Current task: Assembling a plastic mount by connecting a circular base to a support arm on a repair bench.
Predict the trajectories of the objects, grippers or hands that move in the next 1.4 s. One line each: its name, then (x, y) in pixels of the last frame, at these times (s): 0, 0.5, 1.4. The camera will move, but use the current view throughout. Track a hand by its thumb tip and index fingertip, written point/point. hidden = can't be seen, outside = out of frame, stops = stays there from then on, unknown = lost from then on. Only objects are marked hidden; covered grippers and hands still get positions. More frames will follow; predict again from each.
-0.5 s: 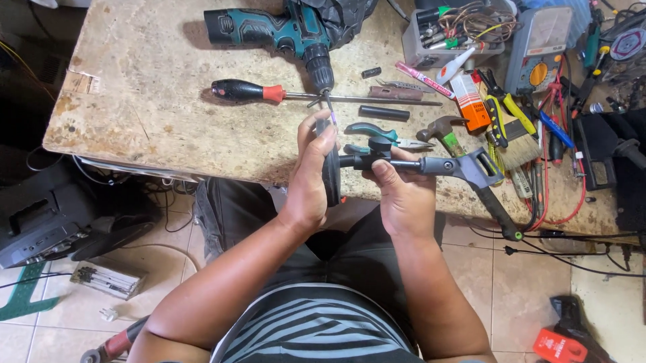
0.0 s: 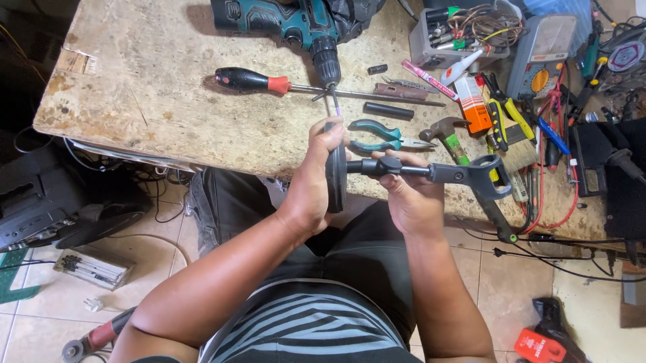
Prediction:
black circular plastic base: (336, 169) (344, 174) (310, 145)
black support arm with ring holder: (428, 172) (434, 172) (392, 138)
left hand: (337, 126)/(341, 118) (357, 146)/(351, 118) (310, 144)/(307, 94)
right hand: (379, 175)/(391, 150) (384, 181)/(386, 154) (340, 151)/(339, 133)

